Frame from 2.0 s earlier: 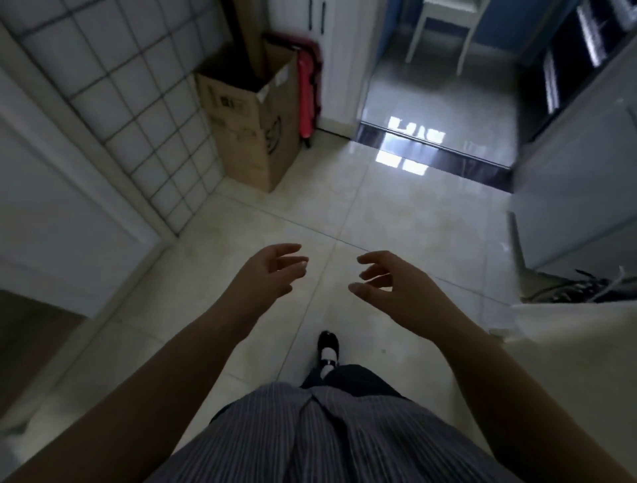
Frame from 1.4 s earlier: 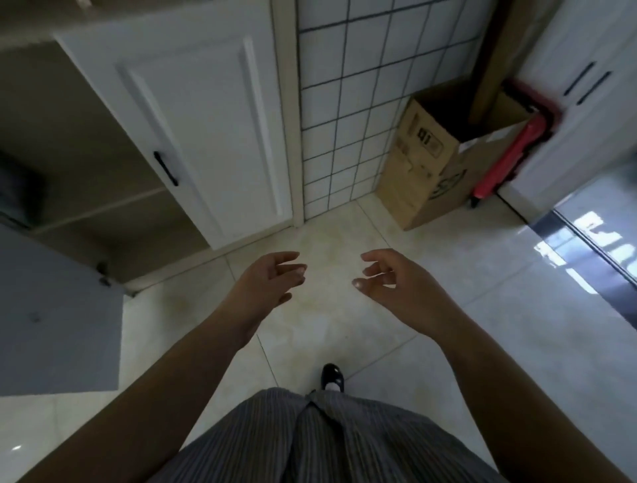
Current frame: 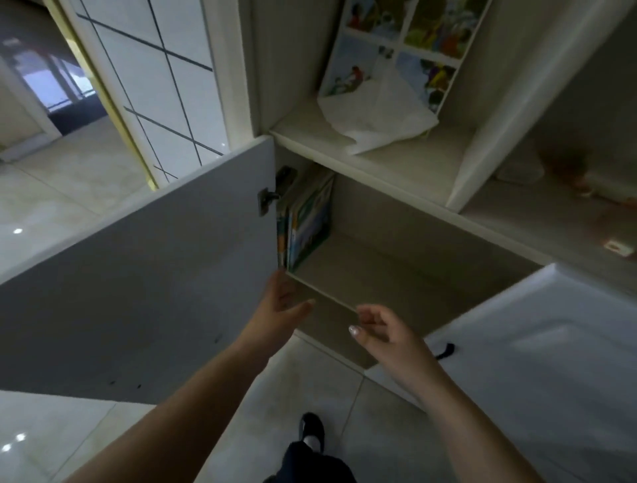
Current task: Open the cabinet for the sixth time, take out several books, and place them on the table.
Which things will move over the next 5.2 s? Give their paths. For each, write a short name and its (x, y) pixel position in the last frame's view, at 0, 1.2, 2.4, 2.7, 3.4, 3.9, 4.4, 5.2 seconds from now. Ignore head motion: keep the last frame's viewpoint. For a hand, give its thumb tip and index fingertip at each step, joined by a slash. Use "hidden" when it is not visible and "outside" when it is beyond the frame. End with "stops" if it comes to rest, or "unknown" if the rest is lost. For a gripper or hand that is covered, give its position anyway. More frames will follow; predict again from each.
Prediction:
stack of books with green math textbook cover: (307, 219) (307, 237) (321, 317) (325, 398) outside outside outside hidden
left hand: (315, 296)/(296, 259) (312, 240)/(292, 212) (315, 266)/(312, 253) (317, 332)/(319, 315) (403, 480)/outside outside unknown
right hand: (347, 327)/(353, 309) (308, 235)/(307, 218) (338, 279)/(341, 254) (360, 349)/(373, 326) outside outside unknown

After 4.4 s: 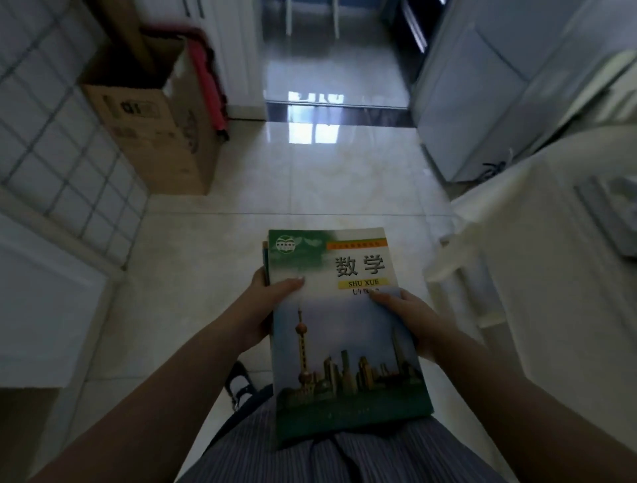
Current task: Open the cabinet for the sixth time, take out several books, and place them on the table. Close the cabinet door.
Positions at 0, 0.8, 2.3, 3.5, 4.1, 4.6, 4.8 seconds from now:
stack of books with green math textbook cover: (346, 334) (559, 393) outside outside outside stops
left hand: (304, 277)/(294, 266) (590, 334)/(590, 312) outside outside outside (583, 357)/(556, 333) (482, 384)/(461, 358)
right hand: (367, 291)/(363, 291) outside/(625, 390) outside outside outside outside (556, 394)/(550, 366)

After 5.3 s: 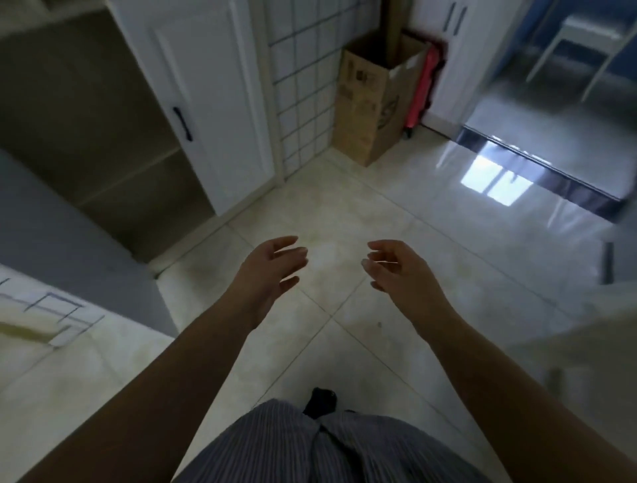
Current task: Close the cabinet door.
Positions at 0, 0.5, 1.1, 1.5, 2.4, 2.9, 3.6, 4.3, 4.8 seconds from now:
white cabinet door with black handle: (70, 244) (70, 244) (70, 244) outside outside (35, 118) (46, 89) (32, 65) (29, 45)
white cabinet door with black handle: (207, 95) (207, 95) (207, 95) (207, 95) (207, 95) (207, 95) (207, 95) (224, 73) (228, 72)
left hand: (304, 252)/(299, 239) (96, 304)/(94, 290) outside outside outside/(23, 120) (77, 103)/(85, 67) (103, 57)/(99, 17) (106, 65)/(97, 28) (96, 45)/(88, 21)
right hand: (362, 260)/(366, 244) (186, 286)/(184, 266) outside outside (29, 152)/(35, 136) (96, 89)/(101, 87) (132, 38)/(128, 38) (116, 20)/outside (109, 14)/outside

